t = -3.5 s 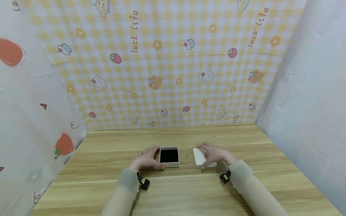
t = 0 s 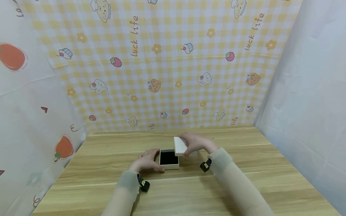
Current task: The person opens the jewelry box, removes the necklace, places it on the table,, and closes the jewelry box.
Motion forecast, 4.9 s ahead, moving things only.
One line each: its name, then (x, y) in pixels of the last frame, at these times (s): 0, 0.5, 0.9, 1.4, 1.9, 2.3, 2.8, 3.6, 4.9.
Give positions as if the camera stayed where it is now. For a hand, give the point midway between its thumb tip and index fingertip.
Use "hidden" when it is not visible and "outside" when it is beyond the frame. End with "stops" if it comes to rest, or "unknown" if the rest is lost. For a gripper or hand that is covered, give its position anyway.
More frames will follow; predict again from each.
white jewelry box lid: (185, 146) (178, 147) (174, 149) (170, 153) (170, 154) (169, 154) (169, 155) (169, 156) (170, 157)
right hand: (179, 147) (172, 149) (168, 151) (164, 154) (163, 154) (162, 155) stops

